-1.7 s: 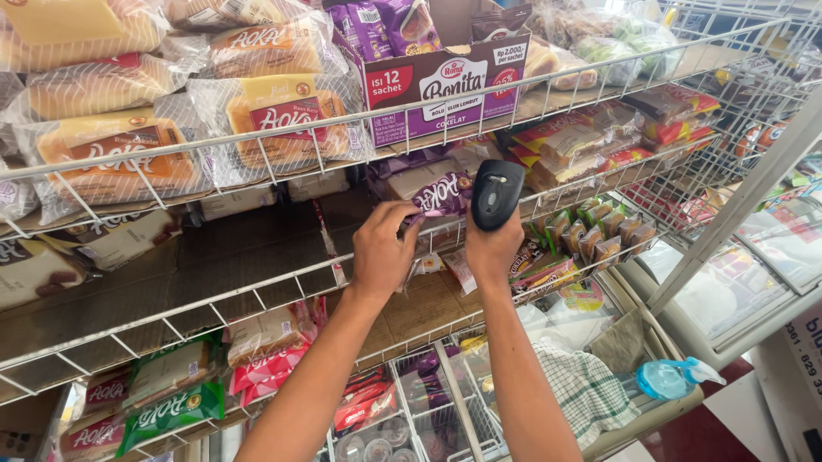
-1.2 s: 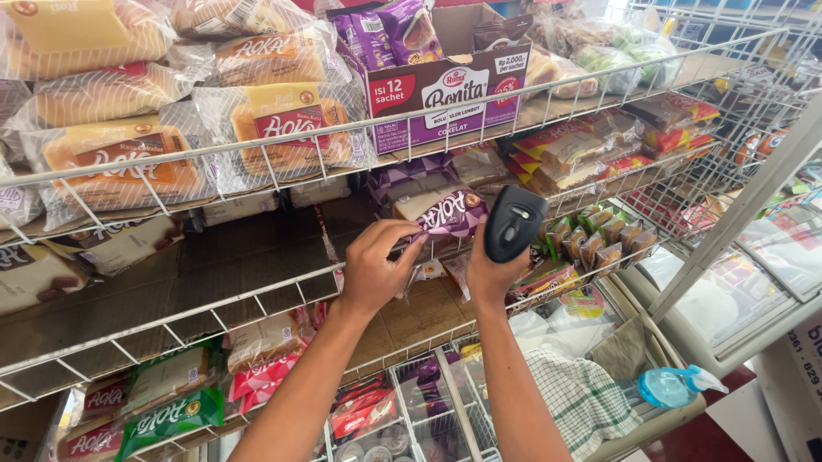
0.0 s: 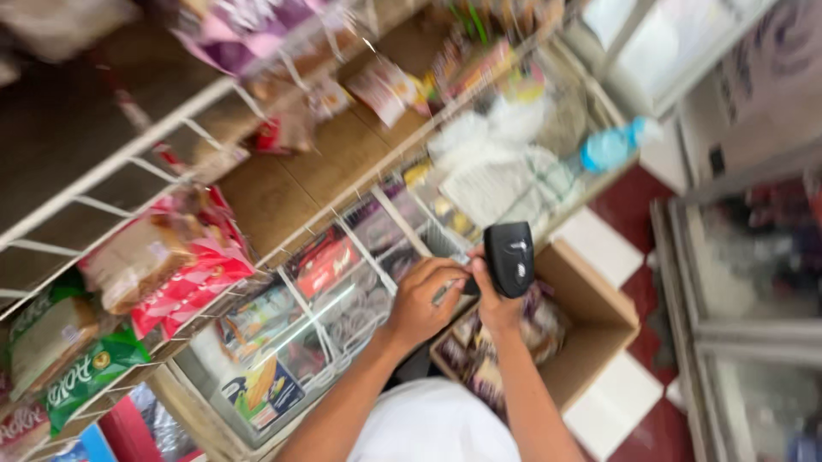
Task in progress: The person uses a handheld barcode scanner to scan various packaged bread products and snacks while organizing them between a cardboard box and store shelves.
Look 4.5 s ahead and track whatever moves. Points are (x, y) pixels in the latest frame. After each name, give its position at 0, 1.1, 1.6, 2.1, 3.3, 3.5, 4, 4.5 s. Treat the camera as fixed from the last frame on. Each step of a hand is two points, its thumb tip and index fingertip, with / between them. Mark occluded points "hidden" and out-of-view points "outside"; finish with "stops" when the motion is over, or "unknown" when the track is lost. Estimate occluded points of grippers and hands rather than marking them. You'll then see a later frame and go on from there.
black handheld barcode scanner: (510, 258) (493, 371) (515, 333) (508, 335) (545, 340) (491, 318) (428, 314) (443, 322)
purple Aoka bread pack: hidden hidden (496, 347) (488, 357) (481, 350) (431, 345) (373, 353) (371, 340)
brown and yellow Aoka bread pack: hidden (506, 343) hidden hidden (509, 322) (444, 319) (350, 336) (315, 383)
left hand: (461, 284)/(462, 277) (492, 370)/(481, 370) (493, 373)/(486, 361) (494, 375)/(485, 369) (473, 357)/(466, 330) (421, 350)/(409, 332) (356, 356)/(347, 341) (327, 341)/(343, 338)
right hand: (474, 260)/(477, 252) (496, 391)/(503, 368) (512, 349)/(519, 332) (505, 354)/(515, 332) (518, 354)/(525, 351) (467, 338)/(475, 332) (407, 337)/(411, 330) (416, 338)/(428, 329)

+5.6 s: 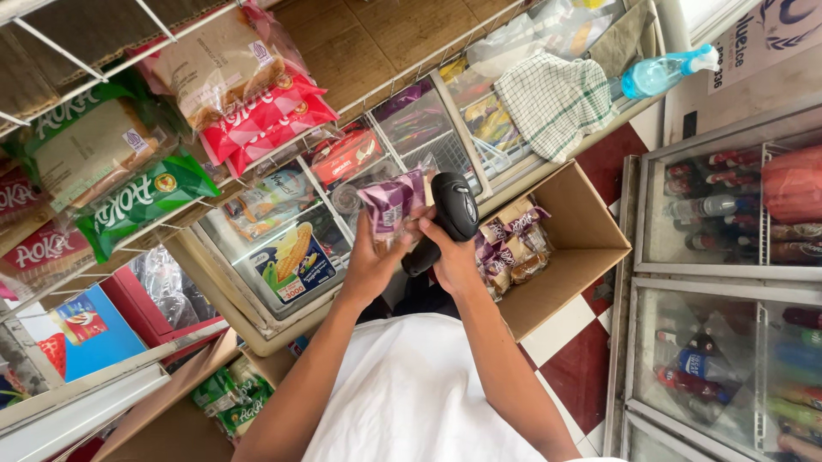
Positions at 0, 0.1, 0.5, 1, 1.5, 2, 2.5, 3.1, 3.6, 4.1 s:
black handheld barcode scanner: (453, 207) (460, 206) (464, 212) (453, 218) (405, 252) (451, 209) (500, 176) (571, 110) outside outside
purple Aoka bread pack: (396, 205) (394, 207) (387, 206) (375, 200) (383, 193) (387, 186) (442, 178) (436, 27) outside outside
left hand: (406, 234)/(391, 204) (389, 227)/(384, 207) (363, 223)/(321, 187) (381, 240)/(375, 202) (393, 245)/(388, 201) (380, 235)/(392, 203) (423, 236)/(436, 220) (404, 104)/(365, 24) outside outside
right hand: (424, 224)/(429, 215) (426, 222)/(433, 214) (432, 225)/(439, 216) (426, 230)/(442, 219) (383, 272)/(392, 270) (424, 222)/(425, 202) (472, 201)/(475, 170) (550, 126)/(527, 97) outside outside

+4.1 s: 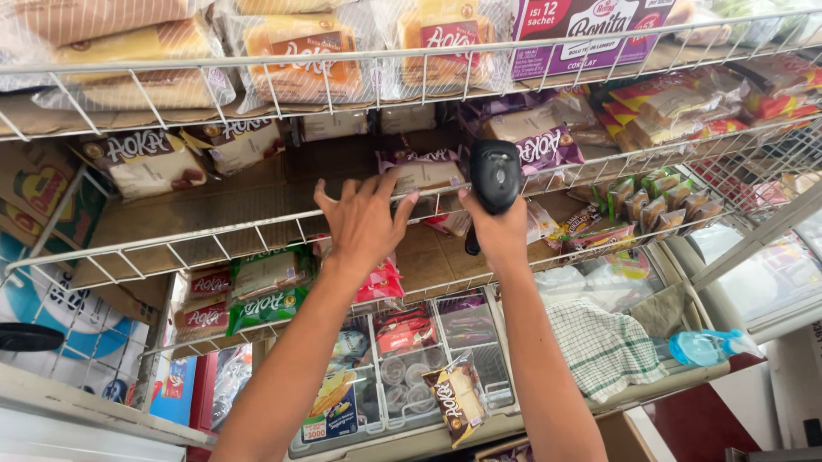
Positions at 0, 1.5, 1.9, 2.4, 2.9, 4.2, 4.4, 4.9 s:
black handheld barcode scanner: (495, 176) (503, 393) (512, 412) (531, 405) (546, 412) (495, 427) (494, 423) (512, 410)
brown and yellow Aoka bread pack: (457, 399) (464, 396) (467, 386) (482, 402) (492, 400) (474, 362) (475, 361) (465, 367)
left hand: (413, 196)/(397, 170) (445, 394)/(438, 368) (459, 396)/(455, 380) (461, 437)/(472, 421) (483, 417)/(490, 393) (466, 387)/(474, 363) (466, 387)/(474, 362) (455, 389)/(463, 366)
right hand: (462, 193)/(473, 185) (480, 397)/(482, 397) (488, 415)/(492, 414) (500, 416)/(511, 398) (515, 415)/(528, 404) (487, 458)/(500, 441) (487, 454)/(499, 438) (489, 419)/(491, 414)

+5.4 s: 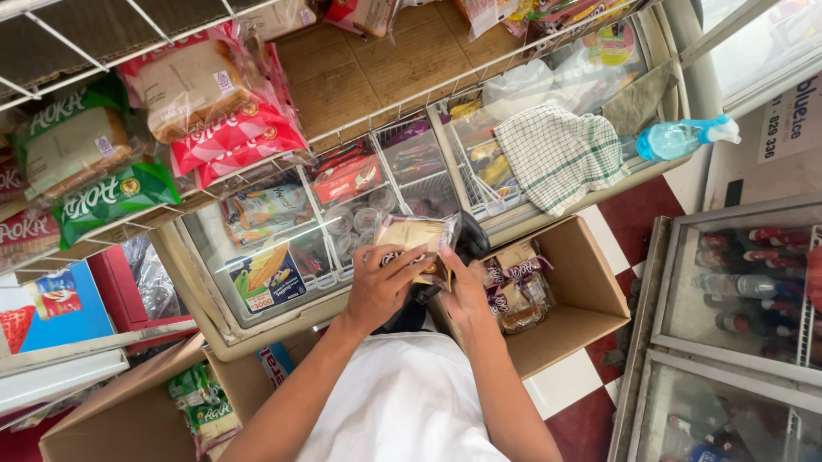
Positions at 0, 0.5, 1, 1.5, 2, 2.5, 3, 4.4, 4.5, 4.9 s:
black handheld barcode scanner: (470, 237) (478, 214) (473, 203) (423, 158) outside outside outside (533, 324) (541, 335) (501, 319)
brown and yellow Aoka bread pack: (414, 248) (410, 233) (381, 212) (294, 190) outside outside outside hidden hidden hidden
left hand: (409, 277)/(430, 258) (400, 252)/(396, 213) (362, 239)/(301, 177) (273, 248)/(228, 205) outside outside outside (481, 311)/(482, 309) (478, 324)/(484, 315) (449, 323)/(451, 323)
right hand: (449, 250)/(441, 239) (451, 237)/(449, 220) (437, 222)/(450, 203) (374, 188)/(393, 159) outside outside outside (509, 317)/(511, 314) (521, 326)/(521, 325) (487, 324)/(488, 324)

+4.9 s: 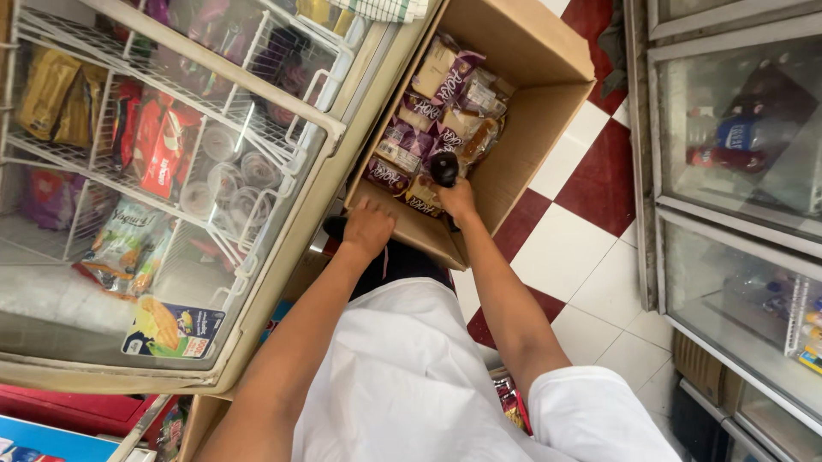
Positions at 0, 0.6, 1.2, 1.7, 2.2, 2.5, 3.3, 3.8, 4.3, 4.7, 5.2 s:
black handheld barcode scanner: (444, 169) (420, 176) (478, 154) (480, 160) (471, 163) (396, 166) (263, 200) (277, 196) (243, 214) (231, 217) (208, 221)
brown and yellow Aoka bread pack: (425, 196) (413, 199) (434, 175) (437, 173) (400, 180) (326, 213) (249, 250) (240, 247) (198, 268) (187, 257) (188, 274)
brown and yellow Aoka bread pack: (478, 139) (478, 139) (478, 139) (476, 127) (419, 128) (264, 178) (32, 331) stops
left hand: (381, 222)/(386, 216) (387, 228)/(390, 227) (381, 236)/(390, 225) (386, 229)/(394, 222) (391, 208)/(370, 197) (334, 236)/(307, 194) (225, 259)/(227, 243) (212, 266)/(212, 247) (204, 329)/(159, 336) (172, 311)/(134, 276) (187, 330)/(162, 299)
right hand: (430, 186)/(433, 182) (417, 195)/(421, 182) (458, 157)/(467, 164) (460, 166)/(468, 170) (439, 179)/(447, 170) (362, 193)/(367, 173) (248, 247)/(250, 217) (260, 225)/(263, 207) (237, 257)/(235, 227) (232, 268)/(224, 230) (209, 265)/(206, 236)

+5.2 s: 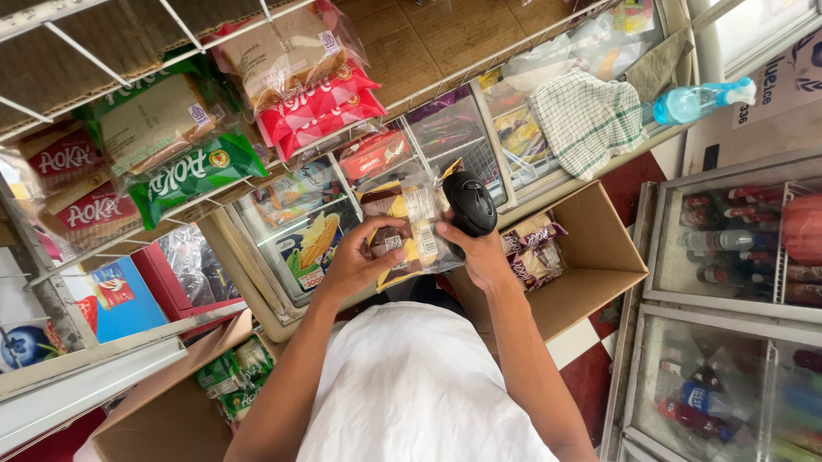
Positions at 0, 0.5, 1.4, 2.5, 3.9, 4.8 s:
black handheld barcode scanner: (469, 204) (474, 208) (427, 246) (446, 194) outside outside
brown and yellow Aoka bread pack: (406, 230) (396, 219) (385, 209) (371, 225) outside outside
left hand: (404, 257)/(404, 229) (400, 248)/(391, 220) (405, 247)/(393, 220) (332, 253)/(322, 225) unknown
right hand: (440, 229)/(449, 213) (442, 217)/(451, 211) (401, 262)/(401, 251) (429, 213)/(422, 187) outside outside

